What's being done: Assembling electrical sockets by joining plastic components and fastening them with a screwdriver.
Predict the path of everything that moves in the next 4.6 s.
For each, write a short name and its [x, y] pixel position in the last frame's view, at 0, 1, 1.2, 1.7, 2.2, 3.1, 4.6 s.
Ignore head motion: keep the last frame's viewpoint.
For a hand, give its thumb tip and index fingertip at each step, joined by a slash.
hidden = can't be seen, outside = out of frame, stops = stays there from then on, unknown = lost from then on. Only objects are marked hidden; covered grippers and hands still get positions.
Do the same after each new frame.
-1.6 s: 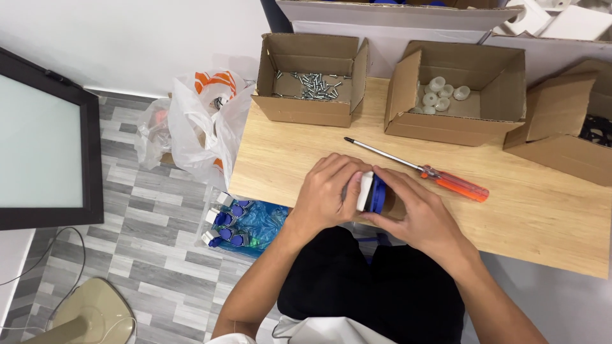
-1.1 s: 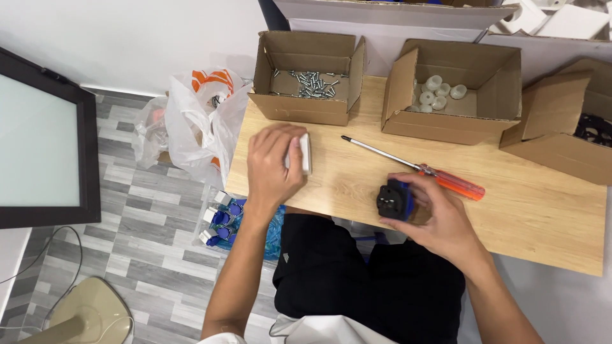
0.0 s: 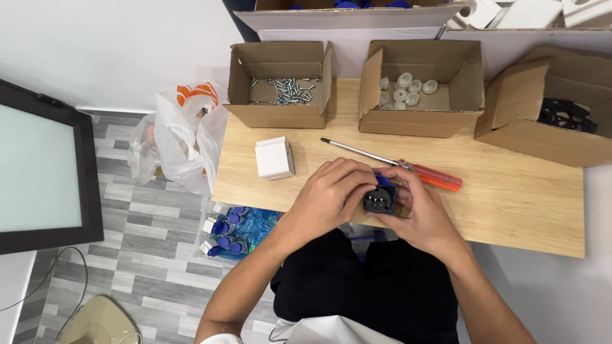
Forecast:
blue lidded socket with black core: [381, 197] [381, 196] [379, 205] [459, 121] outside outside outside
black rubber gasket: [381, 197] [536, 200] outside hidden hidden hidden hidden
left hand: [372, 185]/[376, 183] [485, 218]/[484, 203] outside outside outside outside outside
right hand: [373, 218]/[385, 174] [369, 214]/[385, 174] [366, 216]/[383, 184] [426, 161]/[482, 83] [455, 37]/outside [471, 60]/outside [496, 64]/[586, 9]

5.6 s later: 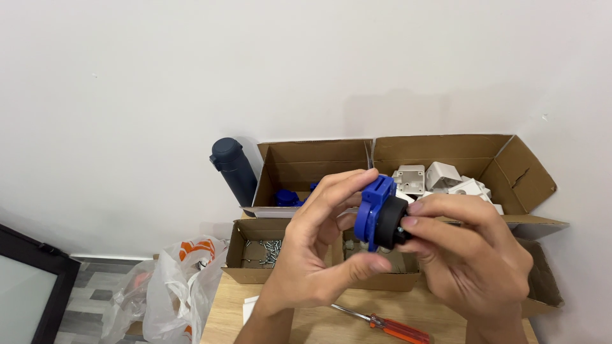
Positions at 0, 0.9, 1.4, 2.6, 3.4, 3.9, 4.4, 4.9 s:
blue lidded socket with black core: [381, 216] [371, 220] [332, 231] [325, 227] [278, 247] [281, 247] [287, 238] [335, 231]
left hand: [385, 264]/[373, 178] [384, 237]/[360, 184] [361, 247]/[326, 211] [369, 263]/[331, 203] [311, 186]/[299, 204] [333, 198]/[306, 208] [344, 259]/[309, 210] [365, 268]/[350, 212]
right hand: [410, 238]/[413, 225] [410, 251]/[396, 197] [370, 248]/[352, 211] [372, 238]/[361, 197] [347, 260]/[334, 244] [344, 259]/[316, 256] [355, 259]/[344, 236] [387, 256]/[392, 203]

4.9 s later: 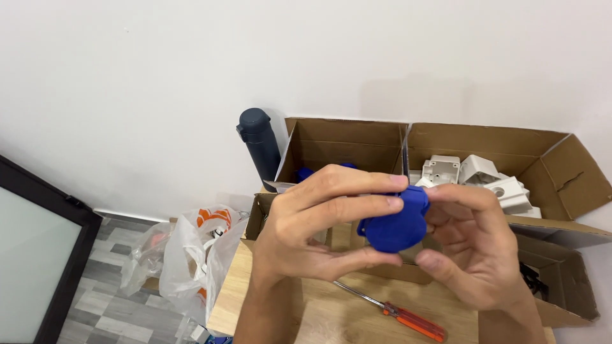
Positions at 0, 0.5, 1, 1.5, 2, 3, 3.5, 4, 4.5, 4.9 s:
white plastic socket housing: hidden hidden hidden hidden hidden [431, 217] [429, 183] [420, 192] [427, 186] [411, 169]
blue lidded socket with black core: [394, 222] [403, 174] [376, 174] [328, 184] stops
left hand: [403, 261]/[395, 201] [403, 197]/[403, 149] [369, 167]/[379, 153] [349, 175]/[348, 164] outside/[276, 314] [394, 208]/[429, 159] [404, 210]/[409, 151] [405, 193]/[407, 144] [413, 213]/[423, 163] [413, 193]/[408, 142]
right hand: [419, 250]/[432, 195] [409, 199]/[416, 177] [373, 194]/[387, 157] [358, 199]/[354, 176] [237, 315]/[215, 286] [419, 244]/[470, 195] [469, 219]/[446, 145] [421, 226]/[451, 176] [441, 202]/[437, 144] [426, 186]/[429, 133]

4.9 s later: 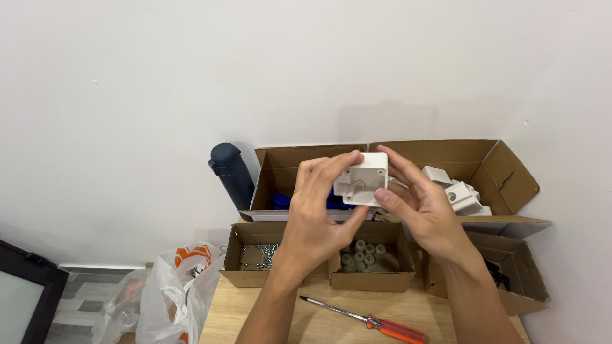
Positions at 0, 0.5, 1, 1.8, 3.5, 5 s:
white plastic socket housing: [363, 179] [373, 172] [358, 165] [376, 173] hidden hidden
left hand: [369, 199]/[356, 155] [369, 195]/[354, 152] [364, 186]/[340, 146] [375, 212]/[370, 161] [420, 274]/[384, 165] outside
right hand: [380, 193]/[379, 147] [408, 169]/[379, 144] [382, 182]/[370, 155] [372, 213]/[394, 152] [355, 227]/[356, 167] unknown

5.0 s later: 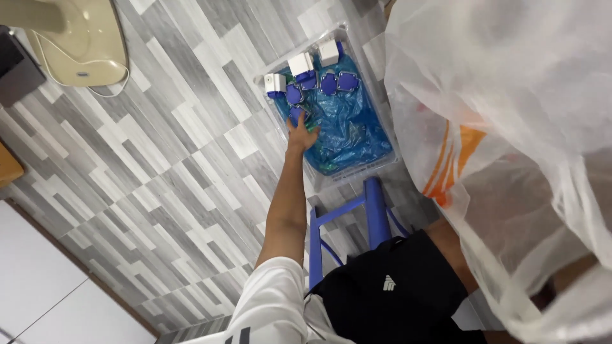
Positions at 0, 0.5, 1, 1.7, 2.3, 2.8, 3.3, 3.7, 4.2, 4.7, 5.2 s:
assembled blue and white socket: [297, 115] [302, 113] [346, 154] outside outside outside outside outside outside outside outside
left hand: [320, 126]/[304, 109] [320, 118]/[309, 109] [353, 161]/[333, 143] outside outside outside outside outside outside outside outside

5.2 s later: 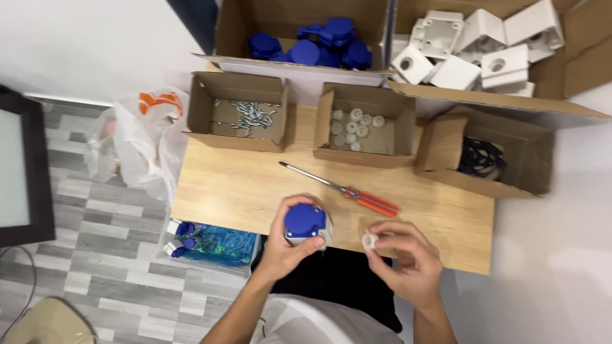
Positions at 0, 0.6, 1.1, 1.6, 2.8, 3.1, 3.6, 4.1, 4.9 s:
assembled blue and white socket: [307, 226] [291, 202] [287, 209] [290, 204] [291, 190] stops
small translucent threaded plug: [370, 241] [374, 209] [390, 141] [365, 148] hidden hidden hidden hidden hidden
orange-handled screwdriver: [342, 190] [342, 190] [342, 190] [342, 190] [377, 246] [378, 247] [373, 248] stops
left hand: [323, 238]/[311, 204] [312, 213]/[298, 182] [304, 221]/[297, 190] [307, 217]/[295, 182] [309, 196]/[299, 176] stops
right hand: [366, 250]/[375, 245] [360, 217]/[372, 206] [376, 150]/[383, 137] [390, 191]/[396, 182] [402, 262]/[405, 251] [404, 264]/[406, 251] [407, 261]/[394, 248] [388, 270]/[394, 260] [388, 272]/[400, 255]

